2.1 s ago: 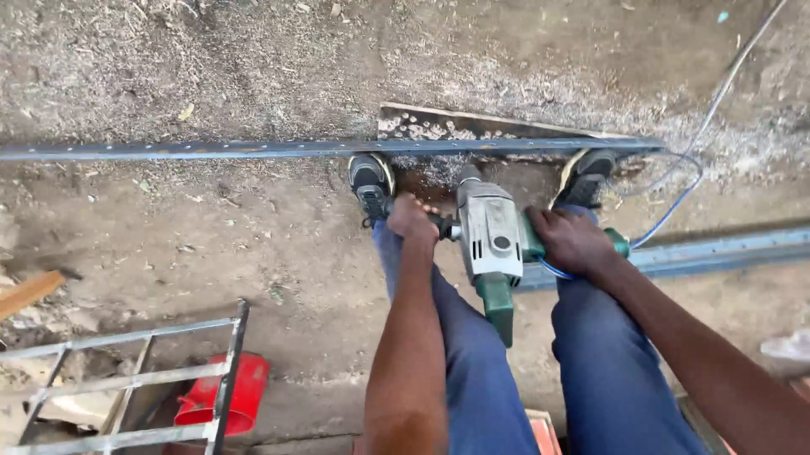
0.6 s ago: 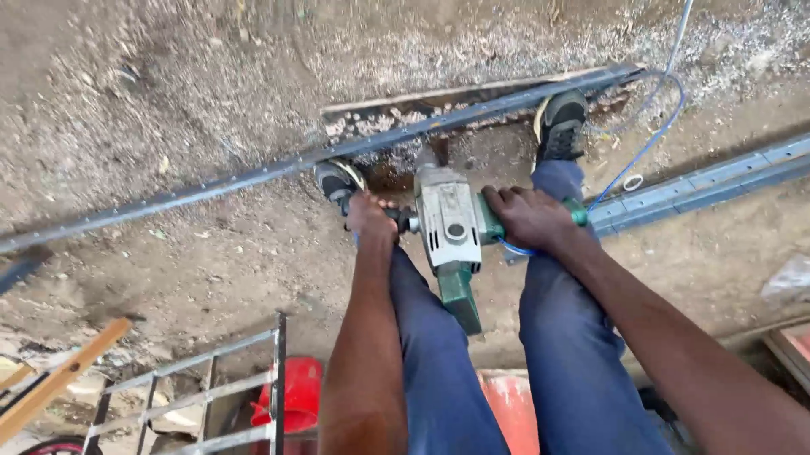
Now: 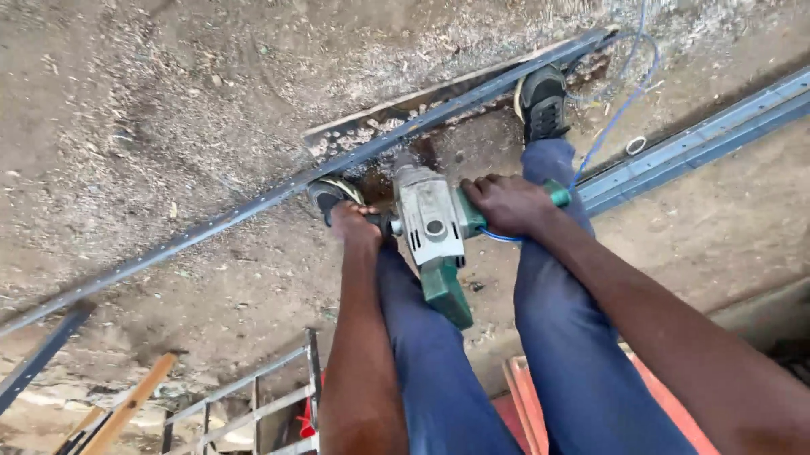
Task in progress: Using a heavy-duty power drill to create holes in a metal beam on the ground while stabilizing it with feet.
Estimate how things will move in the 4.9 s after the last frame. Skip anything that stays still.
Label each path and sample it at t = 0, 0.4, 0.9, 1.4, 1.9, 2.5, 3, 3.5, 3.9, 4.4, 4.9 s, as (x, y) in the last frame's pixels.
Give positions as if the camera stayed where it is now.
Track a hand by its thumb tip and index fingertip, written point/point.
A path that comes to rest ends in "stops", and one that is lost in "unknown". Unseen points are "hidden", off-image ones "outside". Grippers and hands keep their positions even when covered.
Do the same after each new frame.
grey and green power drill: (428, 221) (437, 220) (442, 216) (437, 215) (445, 211) (454, 212) (449, 217) (449, 205) (455, 209) (464, 182) (485, 190)
left hand: (352, 209)/(356, 212) (358, 205)/(359, 209) (357, 205)/(360, 207) (362, 207)/(361, 209) (357, 203)/(356, 204) (380, 221)/(378, 212) (402, 220)/(400, 217) (409, 217)/(401, 214) (402, 217)/(396, 208) (429, 176)/(430, 170) (412, 201)/(422, 199)
right hand: (488, 222)/(476, 186) (488, 221)/(478, 187) (493, 216)/(478, 185) (489, 216)/(481, 183) (484, 214)/(477, 182) (492, 224)/(474, 187) (488, 224)/(469, 188) (483, 217)/(469, 184) (482, 223)/(472, 187) (475, 149)/(464, 129) (534, 136)/(494, 119)

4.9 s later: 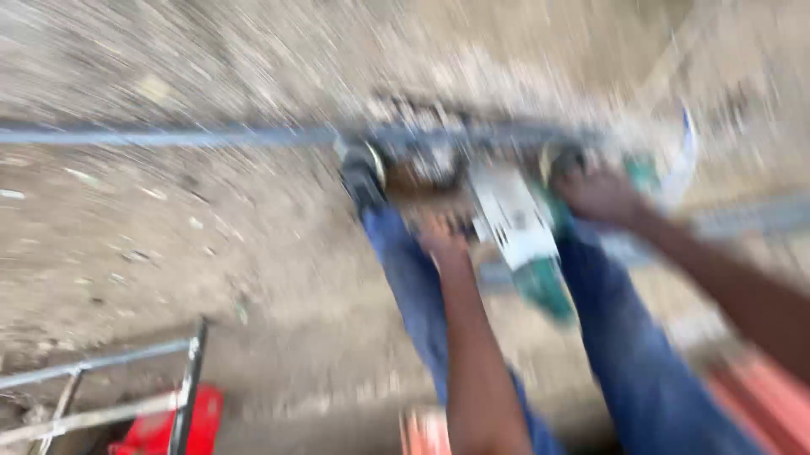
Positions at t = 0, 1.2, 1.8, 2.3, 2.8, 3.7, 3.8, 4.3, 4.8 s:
grey and green power drill: (511, 217) outside (804, 89) (803, 278) (608, 302) (480, 239) (480, 239) (475, 235) (470, 248)
left hand: (428, 206)/(432, 209) outside outside (803, 201)/(797, 214) (540, 262)/(541, 278) (402, 205)/(397, 207) (398, 204)/(393, 206) (393, 203)/(391, 204) (384, 205)/(384, 205)
right hand: (580, 185)/(554, 159) outside (788, 135)/(805, 102) (791, 276)/outside (626, 302)/(622, 264) (525, 249)/(506, 220) (522, 249)/(504, 218) (524, 254)/(504, 218) (514, 260)/(497, 221)

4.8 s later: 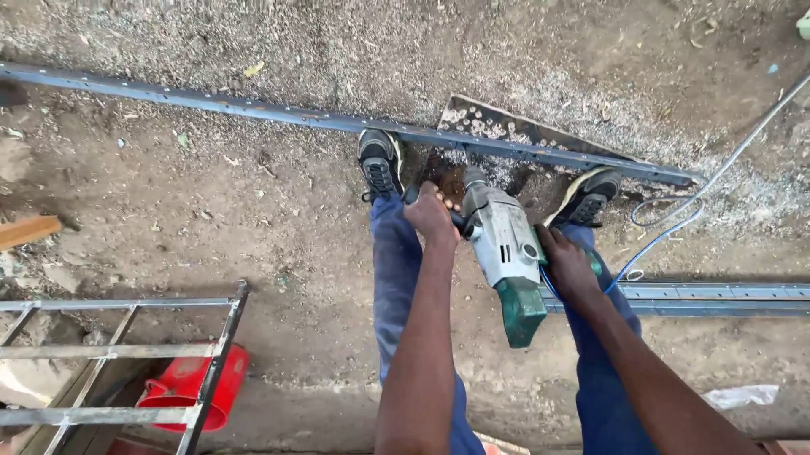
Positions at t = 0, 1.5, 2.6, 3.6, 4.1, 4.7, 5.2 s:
left hand: (431, 187)/(431, 187) (431, 198)/(427, 201) (433, 195)/(426, 198) (433, 212)/(426, 216) (447, 215)/(436, 216) (444, 211)/(440, 213) (445, 209)/(432, 210)

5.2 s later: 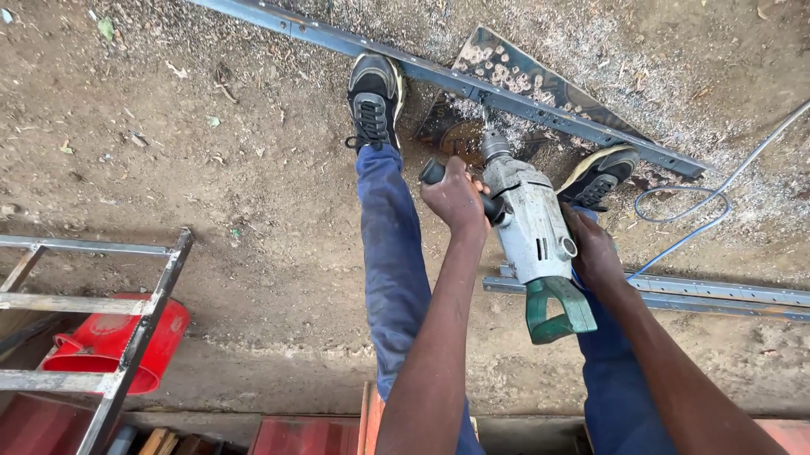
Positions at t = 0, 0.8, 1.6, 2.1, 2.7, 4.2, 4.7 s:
grey and green power drill: (529, 224) (515, 217) (501, 205) (501, 203) (508, 204) (509, 195) (504, 192)
left hand: (462, 168)/(445, 167) (441, 138)/(442, 148) (445, 127)/(434, 132) (447, 141)/(430, 140) (447, 152)/(428, 144) (443, 178)/(428, 154) (435, 162)/(417, 151)
right hand: (561, 236)/(560, 203) (561, 243)/(557, 201) (558, 234)/(549, 185) (564, 234)/(556, 179) (566, 227)/(558, 179) (579, 224)/(571, 176) (572, 215)/(567, 168)

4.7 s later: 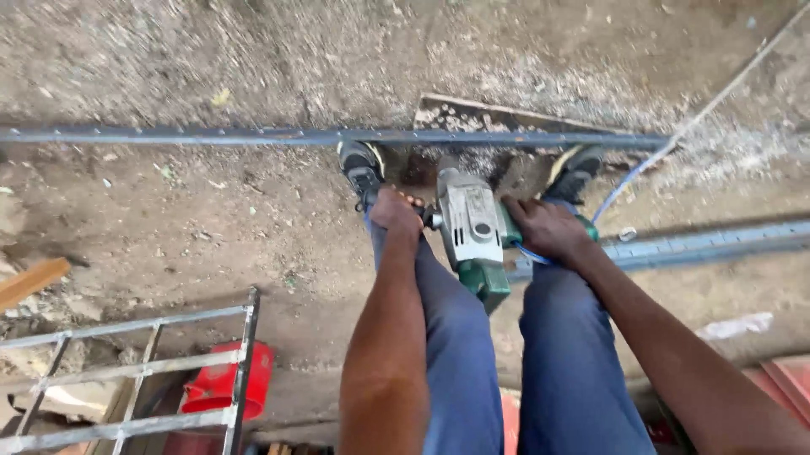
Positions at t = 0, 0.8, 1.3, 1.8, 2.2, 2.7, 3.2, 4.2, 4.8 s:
grey and green power drill: (470, 222) (484, 223) (479, 221) (472, 220) (479, 222) (478, 216) (468, 227) (481, 236) (477, 232)
left hand: (412, 210)/(399, 200) (413, 217)/(405, 206) (410, 218)/(397, 201) (405, 212)/(406, 203) (409, 221)/(406, 202) (409, 220)/(404, 201) (388, 193)/(399, 197) (404, 196)/(402, 198) (399, 192)/(388, 189)
right hand: (523, 234)/(512, 197) (526, 232)/(515, 199) (521, 238)/(512, 201) (524, 237)/(510, 200) (524, 239)/(517, 198) (527, 236)/(518, 199) (524, 238)/(509, 204) (525, 248)/(512, 212) (522, 248)/(506, 214)

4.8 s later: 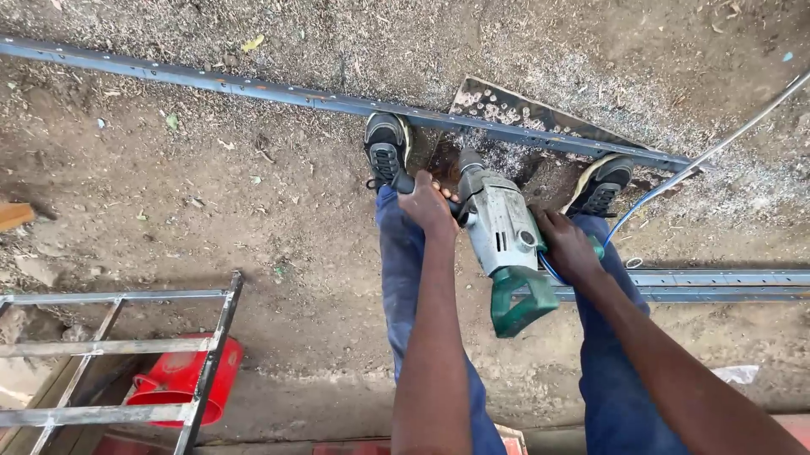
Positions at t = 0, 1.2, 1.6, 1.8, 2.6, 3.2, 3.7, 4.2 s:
grey and green power drill: (500, 227) (482, 230) (485, 216) (486, 224) (492, 222) (496, 216) (492, 223) (472, 222)
left hand: (425, 178)/(411, 176) (403, 184)/(397, 185) (403, 181)/(398, 183) (403, 179)/(398, 182) (400, 178)/(399, 182) (398, 179)/(398, 185) (401, 179)/(401, 184) (397, 180)/(410, 185)
right hand: (544, 249)/(532, 212) (540, 243)/(525, 204) (537, 236)/(527, 195) (533, 246)/(527, 204) (551, 235)/(533, 202) (546, 234)/(534, 198) (539, 239)/(534, 201) (528, 240)/(526, 203)

